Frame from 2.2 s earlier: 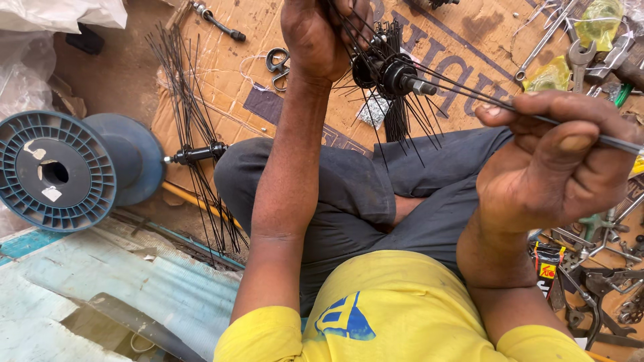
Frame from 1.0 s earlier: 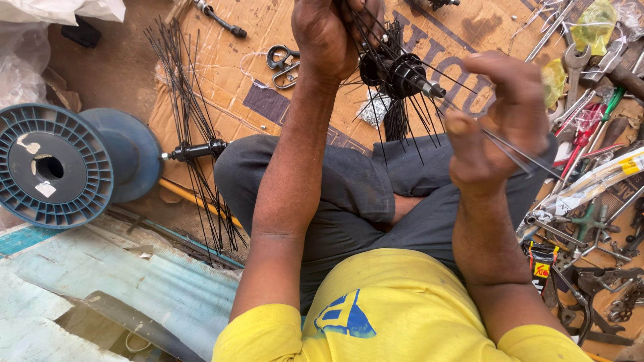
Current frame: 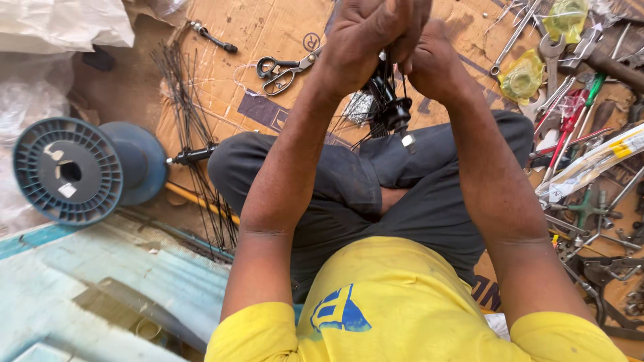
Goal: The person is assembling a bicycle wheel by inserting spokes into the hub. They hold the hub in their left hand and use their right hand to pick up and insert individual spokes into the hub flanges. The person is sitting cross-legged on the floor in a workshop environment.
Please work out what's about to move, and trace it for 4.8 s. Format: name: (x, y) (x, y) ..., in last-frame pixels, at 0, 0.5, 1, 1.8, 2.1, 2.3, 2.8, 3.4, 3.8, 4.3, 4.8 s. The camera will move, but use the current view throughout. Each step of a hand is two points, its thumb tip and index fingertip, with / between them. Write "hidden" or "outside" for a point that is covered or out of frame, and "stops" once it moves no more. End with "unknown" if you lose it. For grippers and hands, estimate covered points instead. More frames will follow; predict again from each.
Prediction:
black bicycle hub laced with spokes: (388, 101) (430, 123) hidden hidden (452, 93) (448, 90) (485, 89) (482, 103) (471, 100) (455, 90) (482, 68)
left hand: (388, 8)/(399, 48) (489, 61)/(463, 81) (515, 100)/(473, 84) (484, 64)/outside (415, 94)/(415, 49) (404, 83)/(409, 66) (432, 86)/(419, 79) (487, 41)/(498, 14) (458, 48)/(475, 39) (424, 113)/(431, 104) (420, 87)/(430, 77)
right hand: (393, 40)/(398, 48) (414, 60)/(398, 37) (466, 79)/(431, 63) (436, 51)/(443, 27) (555, 59)/(524, 36) (603, 65)/(562, 38) outside/(621, 39) (575, 16)/outside (537, 8)/(506, 8) outside/(570, 38) outside/(606, 29)

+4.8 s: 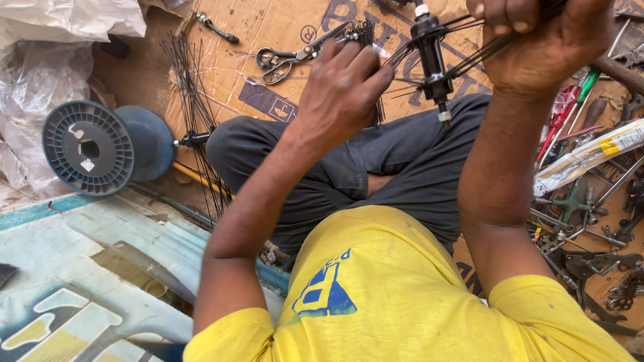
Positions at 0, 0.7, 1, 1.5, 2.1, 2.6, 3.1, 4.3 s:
black bicycle hub laced with spokes: (432, 59) (415, 102) (390, 76) (357, 41) (358, 43) (357, 43) (371, 66) (352, 100)
left hand: (377, 79)/(384, 70) (402, 70)/(418, 47) (384, 73)/(366, 16) (340, 15)/outside (348, 21)/(352, 6) (347, 20)/(354, 5) (372, 13)/(382, 13) (369, 5)/(382, 12)
right hand: outside/(541, 18) outside/(441, 26) (366, 29)/(367, 20) (365, 57)/(372, 35) (377, 55)/(382, 26) (394, 50)/(397, 44) (401, 26)/(390, 21) (358, 72)/(390, 45)

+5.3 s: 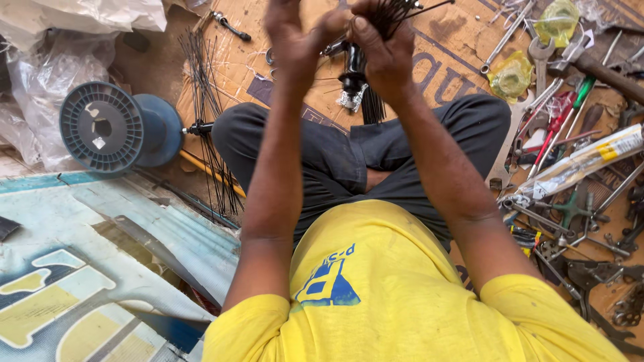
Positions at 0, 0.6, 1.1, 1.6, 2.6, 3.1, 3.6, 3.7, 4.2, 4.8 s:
black bicycle hub laced with spokes: (354, 64) (337, 69) (193, 123) (219, 116) (208, 108) stops
bare black bicycle hub: hidden hidden hidden (322, 35) (322, 35) (338, 34) (351, 33) (349, 33) (349, 8) outside
handful of black spokes: hidden hidden hidden hidden hidden hidden (385, 54) (389, 49) (434, 13) (434, 21)
left hand: (354, 25)/outside (388, 77)/(333, 29) (202, 135)/(186, 121) (244, 173)/(229, 169) (243, 123)/(217, 110) (354, 24)/(355, 19) (358, 38)/(362, 16) (355, 39)/(360, 19) outside outside
right hand: (360, 20)/(353, 19) outside (265, 42)/(269, 51) unknown

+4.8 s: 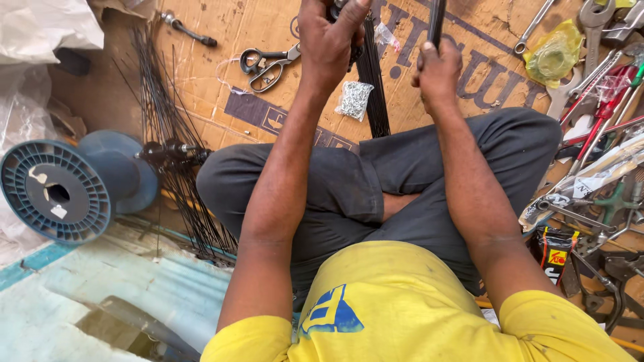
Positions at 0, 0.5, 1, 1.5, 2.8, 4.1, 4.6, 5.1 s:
bare black bicycle hub: (345, 25) (356, 10) (367, 23) (367, 19) (335, 11) (350, 11) stops
handful of black spokes: (436, 25) (458, 33) (495, 30) (465, 19) (448, 28) (454, 57) (445, 54) (475, 25)
left hand: (359, 1)/(359, 6) (381, 2)/(375, 6) (396, 14)/(386, 17) (395, 18)/(391, 11) (367, 7)/outside (377, 8)/outside (382, 11)/outside (376, 7)/outside
right hand: (428, 39)/(426, 44) (435, 43)/(430, 42) (441, 28)/(435, 23) (411, 24)/(408, 16) (425, 46)/(421, 49) (401, 39)/(396, 32) (396, 40)/(393, 30) (415, 28)/(407, 24)

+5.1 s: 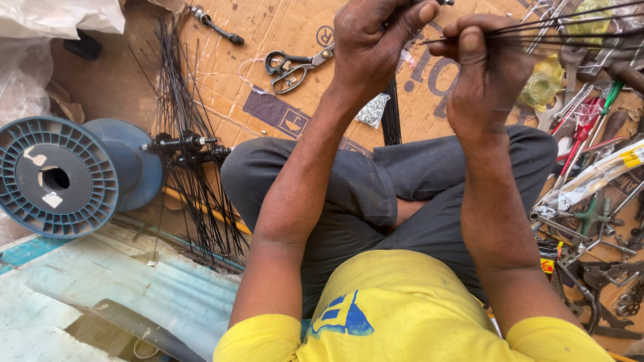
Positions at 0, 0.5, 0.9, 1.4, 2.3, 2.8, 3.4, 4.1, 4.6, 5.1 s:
bare black bicycle hub: (401, 12) (408, 12) (409, 12) (408, 12) (407, 10) (418, 10) (451, 77) (499, 152) (540, 217) (546, 197)
handful of black spokes: (523, 36) (503, 55) (444, 65) (504, 42) (503, 34) (478, 38) (554, 115) (574, 178) outside outside
left hand: (429, 10)/outside (435, 16)/outside (431, 10)/outside (430, 11)/outside (427, 11)/outside (427, 9)/outside (485, 78)/(488, 47) (512, 163)/(520, 136) (569, 211)/(583, 185) (570, 199)/(587, 173)
right hand: (463, 35)/(453, 31) (454, 36)/(446, 27) (444, 41)/(440, 40) (443, 30)/(437, 24) (470, 21)/(460, 16) (446, 33)/(447, 36) (518, 97)/(505, 84) (518, 165)/(519, 153) outside/(634, 231) outside/(614, 216)

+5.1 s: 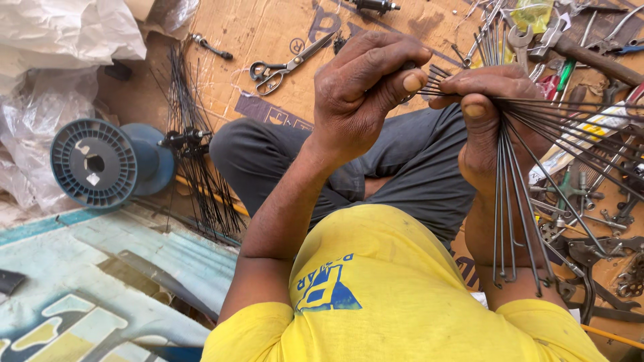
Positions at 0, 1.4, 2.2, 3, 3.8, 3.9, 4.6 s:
bare black bicycle hub: (402, 82) (396, 70) (399, 63) (396, 76) stops
handful of black spokes: (515, 113) (519, 86) (527, 105) (510, 100) (549, 83) (526, 82) (541, 67)
left hand: (422, 80)/(422, 53) (420, 80)/(417, 53) (423, 65)/(419, 40) (417, 73)/(416, 47) (411, 70)/(413, 51) stops
right hand: (477, 109)/(462, 89) (480, 72)/(464, 61) (490, 105)/(482, 80) (478, 83)/(461, 69) (529, 74)/(492, 67) (497, 72)/(472, 63) (494, 46)/(472, 43)

